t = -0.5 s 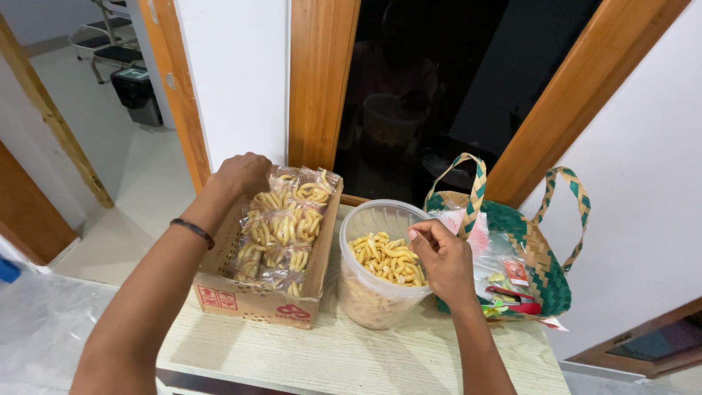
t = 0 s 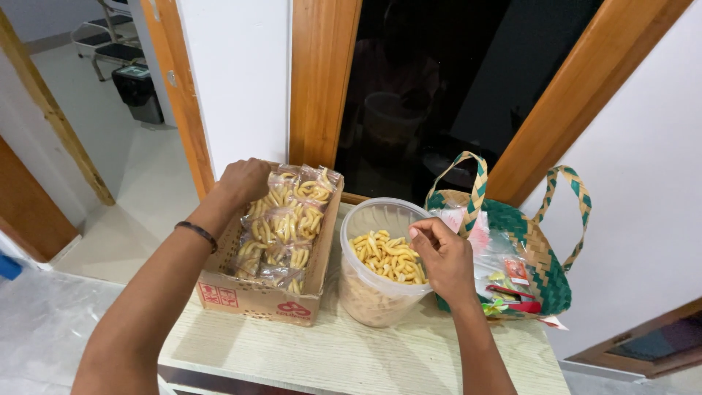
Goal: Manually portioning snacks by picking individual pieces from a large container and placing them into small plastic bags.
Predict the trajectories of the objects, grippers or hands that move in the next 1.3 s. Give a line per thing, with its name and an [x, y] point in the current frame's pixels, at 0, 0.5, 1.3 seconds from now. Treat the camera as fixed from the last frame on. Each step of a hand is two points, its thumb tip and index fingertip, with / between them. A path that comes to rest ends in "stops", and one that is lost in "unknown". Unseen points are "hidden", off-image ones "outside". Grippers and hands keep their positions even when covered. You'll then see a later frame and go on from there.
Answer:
left hand: [263, 191]/[261, 184] [297, 199]/[300, 195] [316, 210]/[308, 196]

